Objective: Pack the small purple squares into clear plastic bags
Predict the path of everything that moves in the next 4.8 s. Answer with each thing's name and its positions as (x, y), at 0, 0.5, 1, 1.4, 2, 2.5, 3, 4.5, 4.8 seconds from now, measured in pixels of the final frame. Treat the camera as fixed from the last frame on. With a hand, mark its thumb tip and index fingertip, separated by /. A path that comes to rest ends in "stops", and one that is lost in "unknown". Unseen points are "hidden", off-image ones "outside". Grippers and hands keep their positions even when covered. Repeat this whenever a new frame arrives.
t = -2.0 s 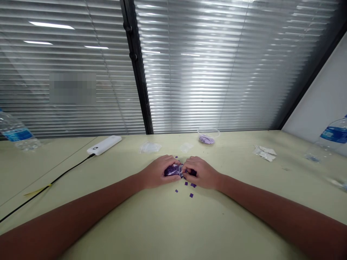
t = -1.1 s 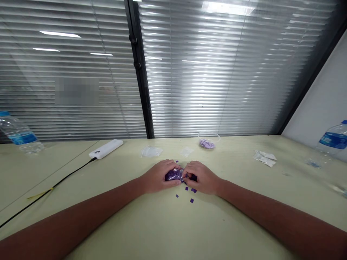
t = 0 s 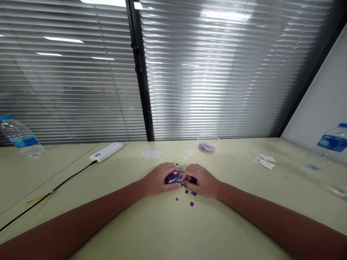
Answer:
clear plastic bag of purple squares: (174, 178) (174, 178) (173, 177) (171, 171) (172, 173) (173, 175) stops
left hand: (181, 186)/(181, 176) (182, 186)/(181, 176) (181, 185)/(180, 175) (178, 175)/(175, 170) (177, 176)/(176, 171) (177, 179)/(177, 172) stops
right hand: (187, 182)/(186, 183) (186, 183)/(186, 183) (186, 183)/(186, 183) (186, 182)/(187, 182) (182, 192)/(183, 185) (184, 186)/(185, 185) (184, 183)/(184, 185) (191, 186)/(185, 186) (190, 186)/(185, 186)

